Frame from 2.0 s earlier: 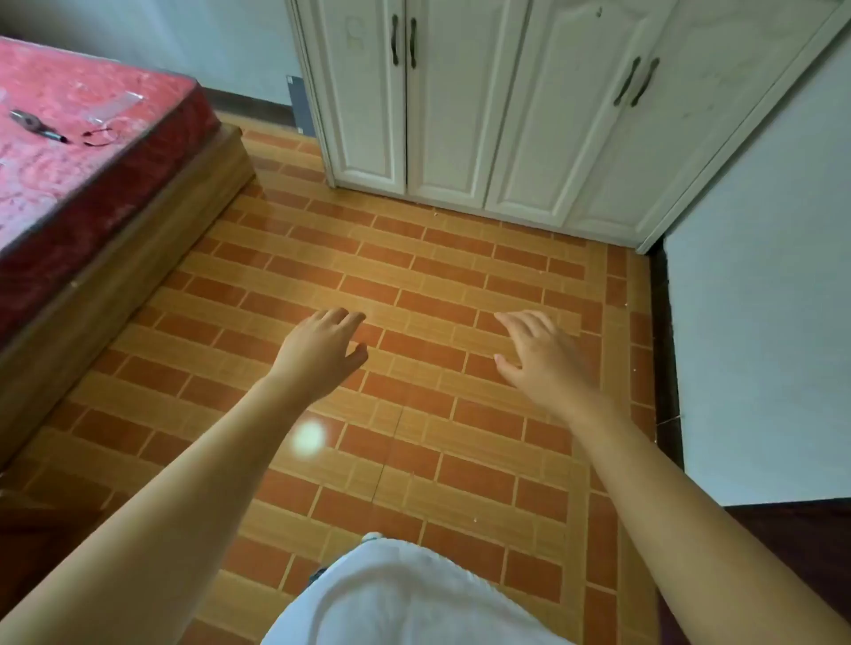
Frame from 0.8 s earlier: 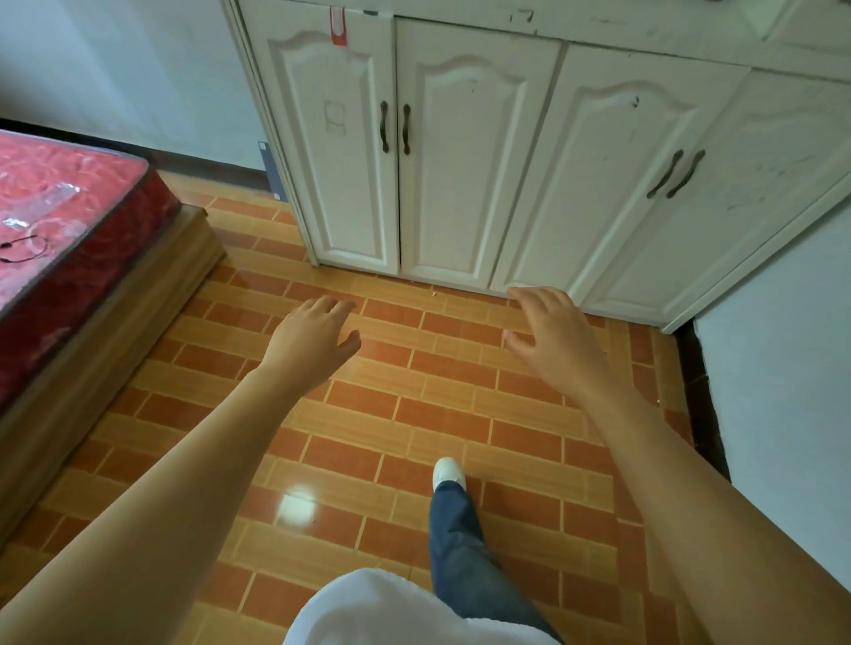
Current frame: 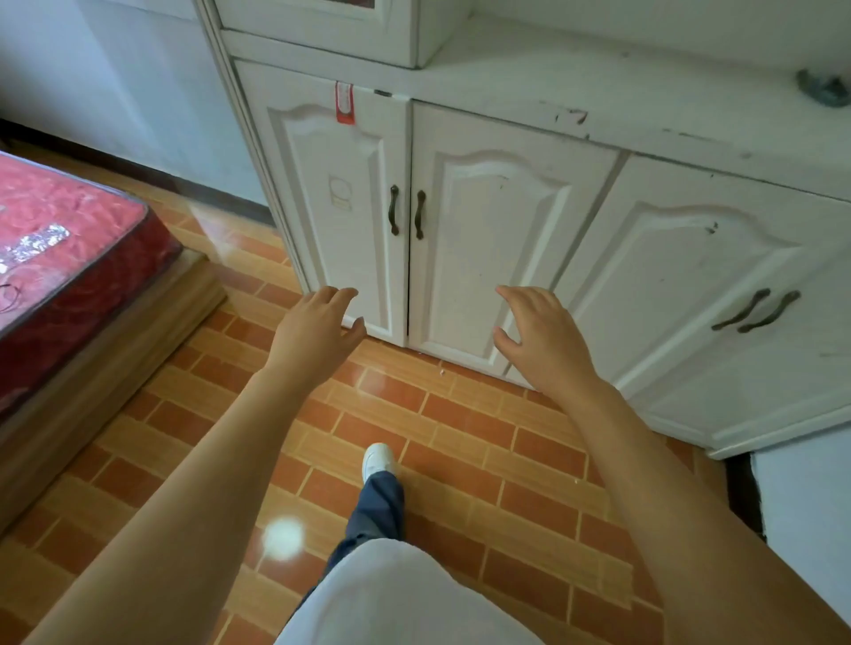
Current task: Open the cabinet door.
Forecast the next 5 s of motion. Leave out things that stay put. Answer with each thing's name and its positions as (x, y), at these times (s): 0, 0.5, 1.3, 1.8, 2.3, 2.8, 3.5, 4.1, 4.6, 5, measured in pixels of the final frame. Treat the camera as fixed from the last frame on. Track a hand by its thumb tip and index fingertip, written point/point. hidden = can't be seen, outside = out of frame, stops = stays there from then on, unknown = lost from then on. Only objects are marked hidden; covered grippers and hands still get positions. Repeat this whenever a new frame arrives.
white-framed glass cabinet door: (319, 20) (319, 20) (319, 20) (319, 20) (319, 20) outside outside outside outside outside
left hand: (362, 317)/(354, 285) (348, 186)/(343, 166) (364, 19)/outside outside outside outside outside outside outside outside
right hand: (497, 323)/(498, 283) (442, 191)/(446, 165) (450, 6)/outside outside outside outside outside outside (387, 59)/(368, 13) (385, 91)/(367, 48)

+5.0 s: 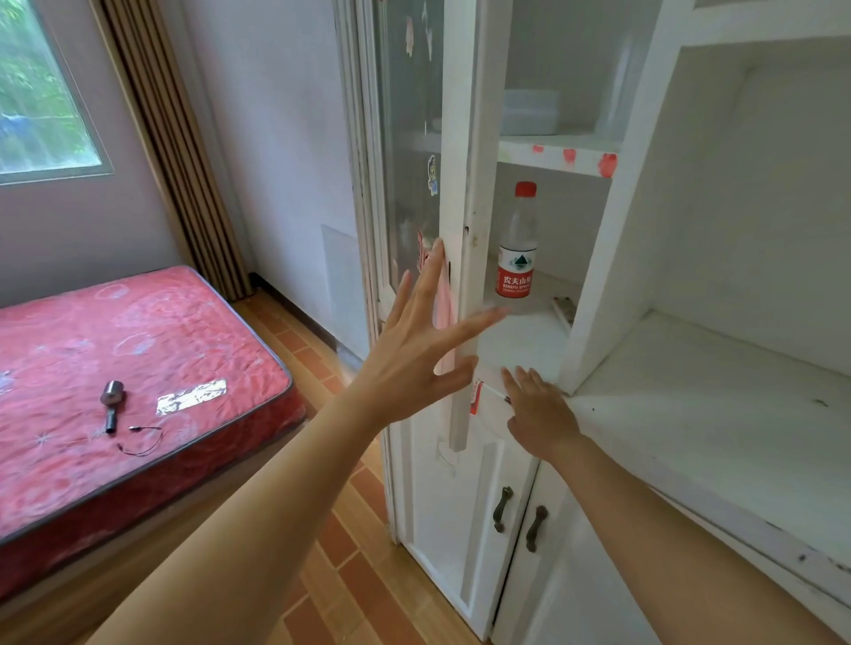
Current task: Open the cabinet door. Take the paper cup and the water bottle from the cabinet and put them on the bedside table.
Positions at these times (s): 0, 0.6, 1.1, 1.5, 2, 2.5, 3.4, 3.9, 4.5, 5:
white-framed glass cabinet door: (419, 133) (334, 157) (279, 158) (257, 164) (251, 161) (311, 193) stops
left hand: (482, 352)/(504, 299) (353, 361)/(351, 330) (264, 358)/(229, 302) (200, 334)/(170, 291) (199, 353)/(164, 294) (329, 316)/(317, 281) (447, 300)/(439, 274) (463, 283)/(439, 259) (469, 275)/(455, 259) (456, 276)/(443, 255)
right hand: (516, 411)/(506, 360) (481, 404)/(478, 356) (455, 395)/(448, 352) (447, 392)/(443, 346) (449, 389)/(449, 344) (460, 354)/(475, 317) (500, 306)/(529, 286) (499, 279)/(520, 258) (498, 267)/(527, 255) (493, 282)/(522, 266)

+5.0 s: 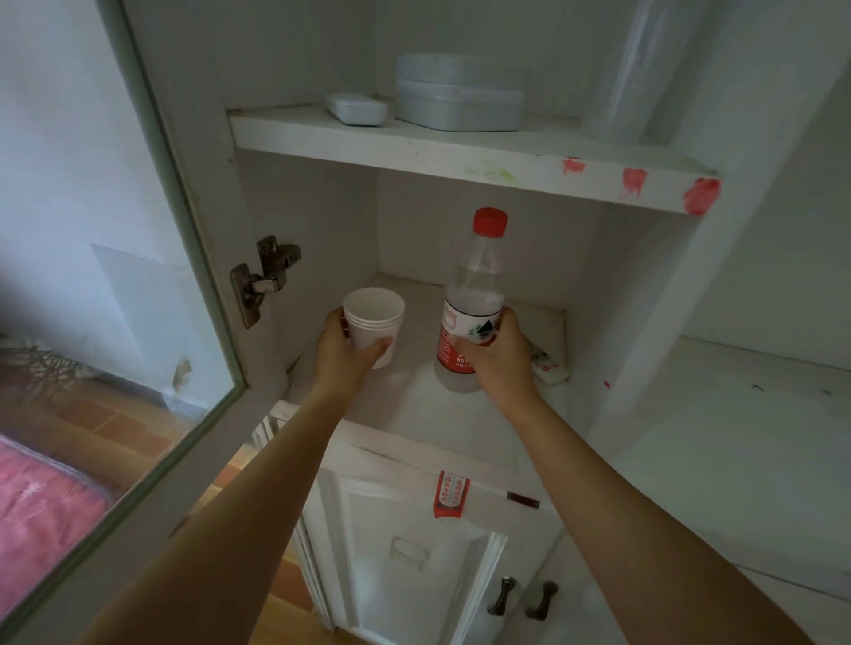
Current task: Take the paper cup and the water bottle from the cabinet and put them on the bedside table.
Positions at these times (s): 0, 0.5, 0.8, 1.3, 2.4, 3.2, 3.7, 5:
white paper cup: (374, 324) (374, 394) (366, 621) hidden hidden hidden hidden hidden
water bottle with red cap: (472, 302) (541, 365) (612, 561) outside hidden hidden hidden hidden
left hand: (389, 336)/(355, 306) (401, 419)/(346, 382) outside/(322, 606) unknown
right hand: (450, 340)/(478, 309) (509, 414)/(534, 366) (572, 632)/(577, 531) outside unknown

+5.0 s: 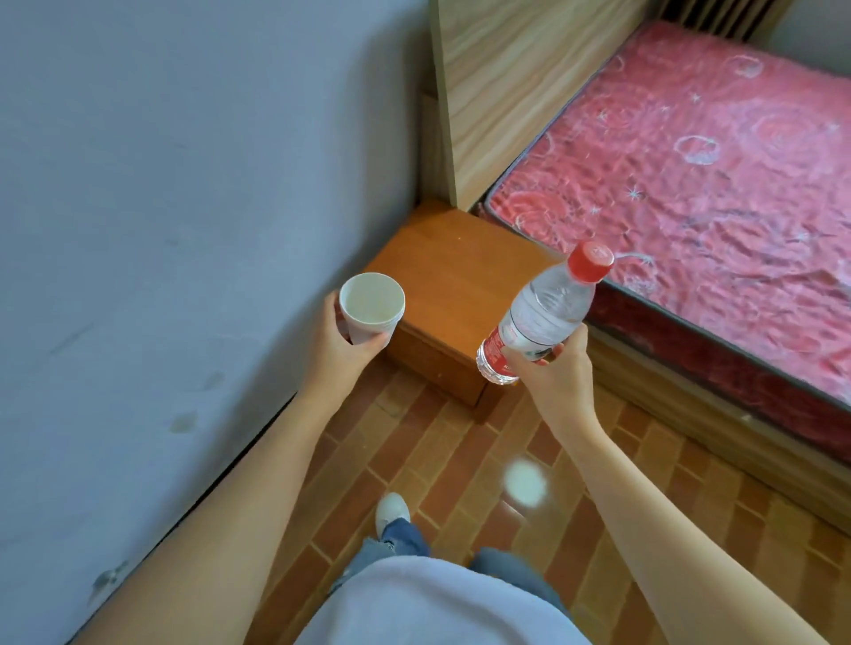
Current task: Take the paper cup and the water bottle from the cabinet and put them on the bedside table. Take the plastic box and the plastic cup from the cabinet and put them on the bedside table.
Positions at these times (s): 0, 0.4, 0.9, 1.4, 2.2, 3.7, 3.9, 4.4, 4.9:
white paper cup: (371, 307) (386, 221) (436, 172) (454, 191) (456, 206) (462, 212) (462, 212) (462, 212) hidden
water bottle with red cap: (544, 314) (533, 239) (552, 192) (515, 199) (500, 204) (501, 214) (501, 214) (501, 214) hidden
left hand: (396, 330)/(360, 289) (405, 257)/(378, 218) (449, 210)/(427, 173) (460, 219)/(448, 191) (462, 229)/(451, 206) (478, 160)/(494, 132) (530, 159)/(558, 130) (763, 307)/(831, 288) outside
right hand: (504, 348)/(545, 317) (503, 279)/(547, 256) (523, 231)/(561, 214) (496, 226)/(521, 216) (485, 226)/(509, 214) (576, 207)/(585, 197) (616, 206)/(640, 187) (815, 421)/outside outside

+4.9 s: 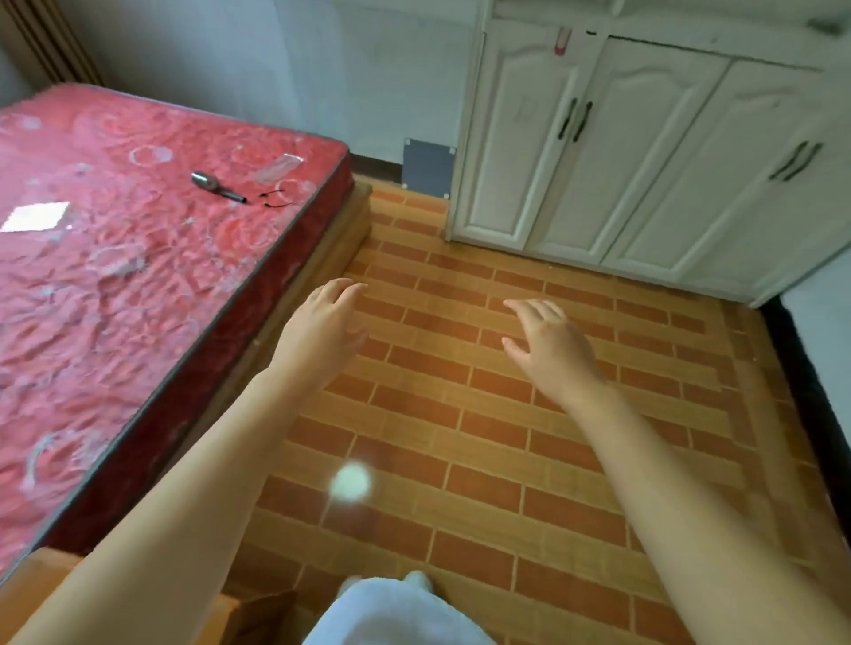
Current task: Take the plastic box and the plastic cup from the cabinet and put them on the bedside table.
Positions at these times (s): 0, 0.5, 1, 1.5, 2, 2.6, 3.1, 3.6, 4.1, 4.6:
left hand: (363, 326)/(363, 282) (468, 313)/(471, 273) (522, 286)/(522, 253) (554, 195)/(553, 171) (603, 149)/(603, 128) (615, 99)/(608, 83) (586, 54)/(580, 40) (579, 10)/outside outside outside
right hand: (505, 333)/(506, 297) (612, 365)/(623, 331) (641, 338)/(651, 309) (641, 220)/(651, 200) (677, 165)/(683, 147) (685, 102)/(684, 91) (639, 54)/(640, 43) (631, 2)/outside outside outside

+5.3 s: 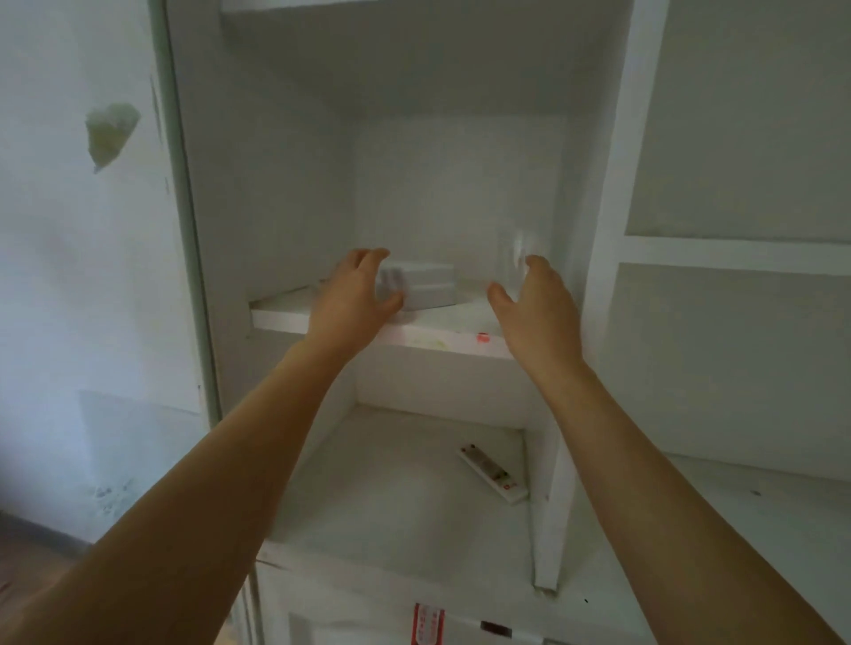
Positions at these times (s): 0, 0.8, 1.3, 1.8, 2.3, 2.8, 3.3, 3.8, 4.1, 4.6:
white square plastic box: (416, 285) (416, 285) (418, 281) (427, 270) (414, 247) (381, 285) outside hidden hidden hidden
clear plastic cup: (524, 259) (524, 259) (513, 266) (516, 267) (518, 259) (561, 302) outside hidden hidden hidden
left hand: (401, 287)/(385, 246) (423, 293)/(373, 258) (429, 299)/(383, 258) (446, 297)/(388, 247) (443, 271)/(383, 238) (431, 324)/(324, 263) outside unknown
right hand: (494, 280)/(525, 259) (503, 276)/(542, 265) (496, 275)/(528, 269) (497, 276)/(524, 273) (494, 263)/(527, 259) (535, 318)/(574, 293) outside unknown

